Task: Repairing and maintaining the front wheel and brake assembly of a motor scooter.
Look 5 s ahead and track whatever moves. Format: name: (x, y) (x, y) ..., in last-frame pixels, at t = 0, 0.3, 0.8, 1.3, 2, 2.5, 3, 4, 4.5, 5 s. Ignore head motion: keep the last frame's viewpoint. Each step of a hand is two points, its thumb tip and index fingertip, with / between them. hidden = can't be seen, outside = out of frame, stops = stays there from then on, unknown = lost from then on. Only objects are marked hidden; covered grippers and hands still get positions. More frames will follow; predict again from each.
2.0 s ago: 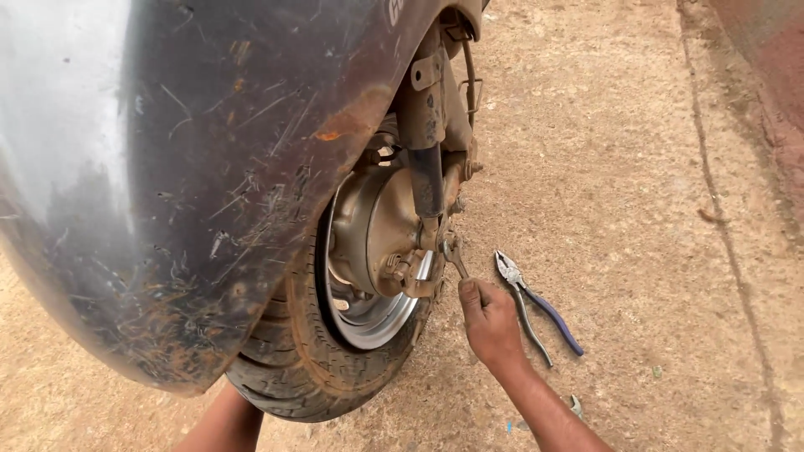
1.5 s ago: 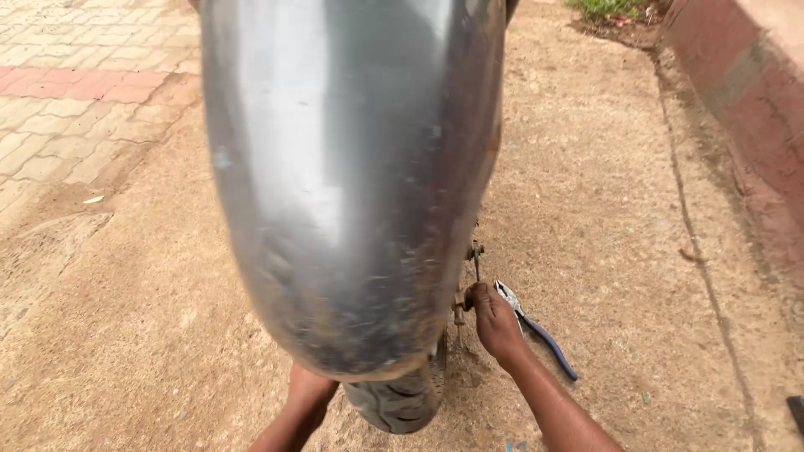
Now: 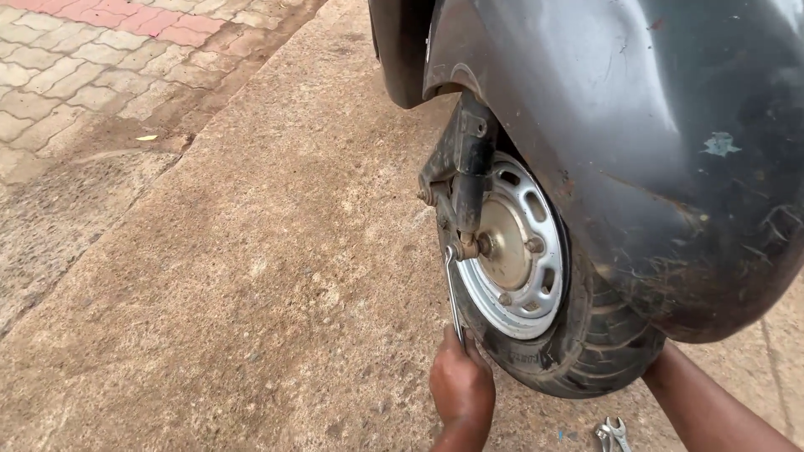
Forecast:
open-end spanner: hidden hidden hidden hidden hidden (456, 337) (425, 296) outside outside outside
double-ended ring spanner: (454, 298) (431, 293) (423, 290) (422, 297) (436, 314) (450, 352) (372, 387) outside outside outside
scooter front wheel: (528, 264) (528, 264) (528, 264) (528, 264) (528, 264) (528, 264) (528, 264) (501, 286) (494, 268) (489, 263)
left hand: (466, 336)/(464, 340) (447, 322)/(443, 315) (432, 321)/(436, 331) (434, 332)/(438, 346) (443, 356)/(451, 369) (464, 383)/(473, 402) (446, 394)/(451, 403) outside/(549, 373) (693, 407)/(575, 340) (548, 289)/(531, 293)
right hand: (546, 293)/(528, 300) (587, 296)/(567, 300) (592, 271)/(571, 274) (553, 262)/(534, 265) (665, 289)/(649, 281) (546, 398)/(527, 388) (443, 335)/(454, 333) outside unknown

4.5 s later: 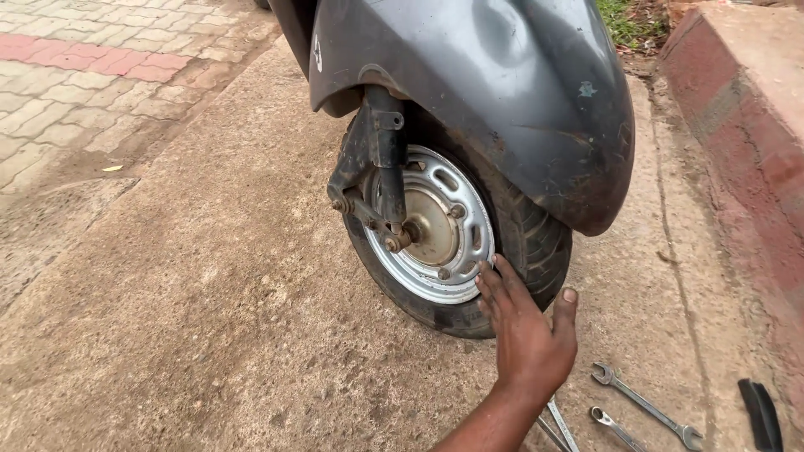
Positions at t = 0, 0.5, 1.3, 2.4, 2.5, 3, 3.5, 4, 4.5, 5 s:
sliding T-handle socket wrench: hidden (487, 422) (502, 237) (512, 243) (511, 242) (531, 264) (522, 262) (521, 295) (510, 281) (503, 305)
scooter front wheel: (437, 226) (435, 225) (435, 225) (435, 225) (435, 225) (439, 239) (444, 244) (440, 245) stops
left hand: (571, 293)/(491, 261) (464, 219)/(456, 229) (408, 252)/(427, 225) (432, 238)/(428, 198) (435, 240)/(431, 207) (295, 103)/(306, 115) (369, 155)/(369, 127) (382, 125)/(381, 123) (382, 143)/(378, 126) (378, 134)/(371, 136)

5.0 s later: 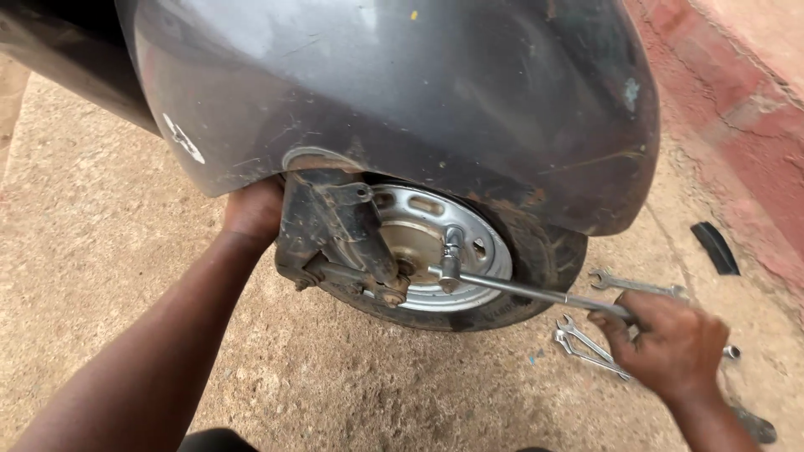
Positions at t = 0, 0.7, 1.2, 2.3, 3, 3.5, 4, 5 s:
sliding T-handle socket wrench: (540, 294) (523, 280) (598, 306) (722, 275) (628, 282) (617, 291) (615, 268) (536, 304)
left hand: (303, 176)/(293, 179) (276, 237)/(258, 273) (283, 255)/(324, 274) (266, 243)/(286, 269) (289, 199)/(254, 164) (285, 203)/(253, 160) (288, 200)/(245, 160) (309, 211)/(245, 155)
right hand: (591, 314)/(613, 309) (542, 318)/(576, 320) (571, 334)/(594, 307) (675, 289)/(651, 288) (518, 328)/(532, 292) (525, 321)/(545, 282) (521, 316)/(543, 276) (545, 325)/(573, 316)

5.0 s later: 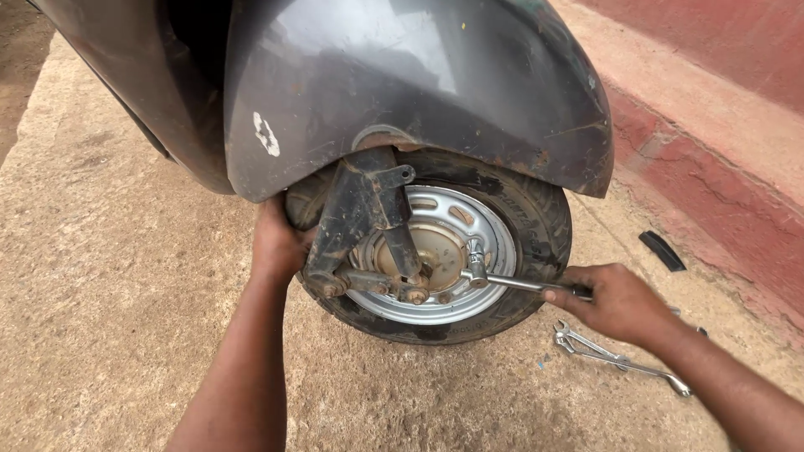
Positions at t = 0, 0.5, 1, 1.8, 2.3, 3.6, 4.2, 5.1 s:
sliding T-handle socket wrench: (534, 285) (531, 289) (522, 326) (608, 276) (586, 226) (562, 298) (591, 273) (570, 312)
scooter front wheel: (430, 251) (422, 255) (432, 257) (420, 252) (415, 256) (426, 267) (425, 251) (432, 258)
left hand: (340, 221)/(286, 176) (329, 236)/(299, 213) (338, 236)/(300, 209) (322, 237)/(281, 217) (317, 239)/(287, 216) (326, 237)/(291, 212) (280, 213)/(273, 226) (363, 229)/(304, 262)
right hand: (545, 297)/(564, 292) (553, 294)/(567, 294) (549, 347)/(543, 360) (586, 292)/(581, 276) (574, 253)/(582, 225) (602, 300)/(635, 295) (533, 286)/(536, 272) (583, 279)/(553, 292)

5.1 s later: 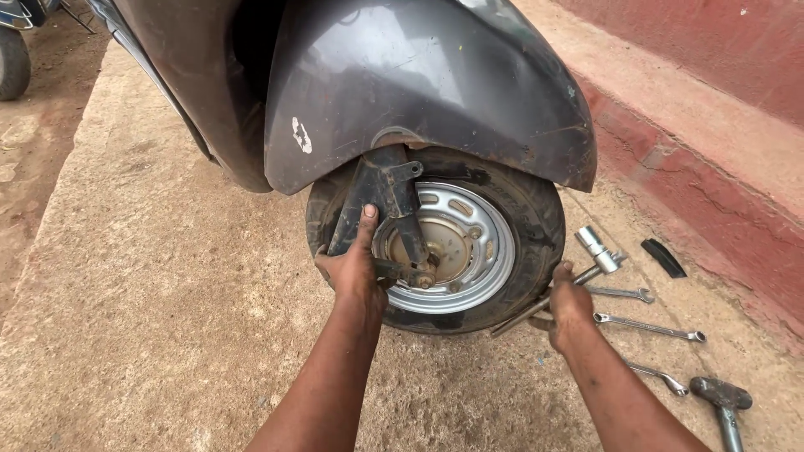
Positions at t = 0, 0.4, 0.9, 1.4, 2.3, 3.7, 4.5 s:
sliding T-handle socket wrench: (559, 295) (597, 251) (607, 256) (592, 245) (560, 247) (524, 296) (570, 293)
left hand: (373, 211)/(322, 244) (374, 201)/(322, 237) (376, 215)/(319, 248) (328, 188)/(294, 179) (351, 211)/(312, 176) (361, 209)/(328, 175) (358, 208)/(328, 178)
right hand: (570, 264)/(545, 278) (606, 211)/(580, 210) (583, 231)/(582, 261) (514, 279)/(524, 270) (596, 250)/(636, 232) (550, 309)/(550, 306) (561, 294)/(557, 287)

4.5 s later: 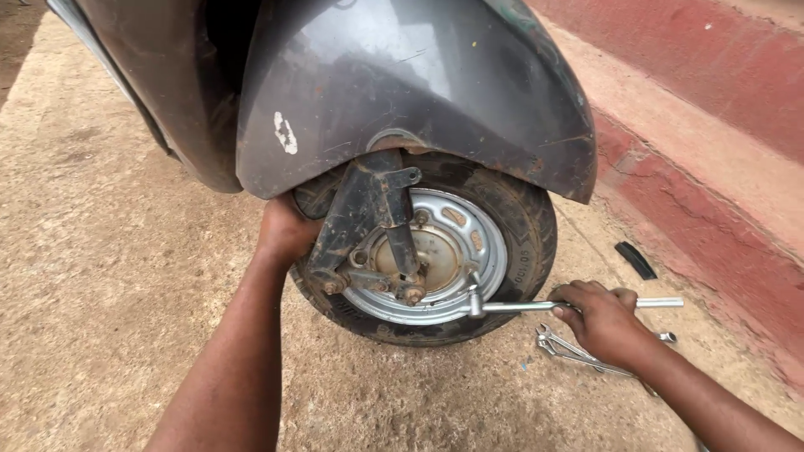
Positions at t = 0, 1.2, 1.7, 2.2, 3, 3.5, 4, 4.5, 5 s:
sliding T-handle socket wrench: (568, 305) (574, 250) (562, 278) (558, 282) (577, 315) (545, 315) (616, 270) (542, 303) (606, 257)
scooter front wheel: (421, 254) (421, 251) (425, 256) (421, 258) (440, 256) (433, 257) (425, 261) (427, 249) (425, 260)
left hand: (346, 218)/(310, 183) (343, 216)/(305, 181) (345, 221)/(305, 179) (343, 218)/(300, 181) (429, 178)/(364, 167) (451, 128)/(328, 28) (433, 135)/(314, 35) (435, 118)/(283, 86) (434, 126)/(280, 86)
right hand: (560, 307)/(553, 298) (545, 266)/(547, 250) (664, 208)/(670, 242) (585, 236)/(607, 255) (582, 302)/(569, 297) (548, 299)/(520, 308) (606, 259)/(578, 253) (549, 283)/(522, 281) (592, 232)/(579, 233)

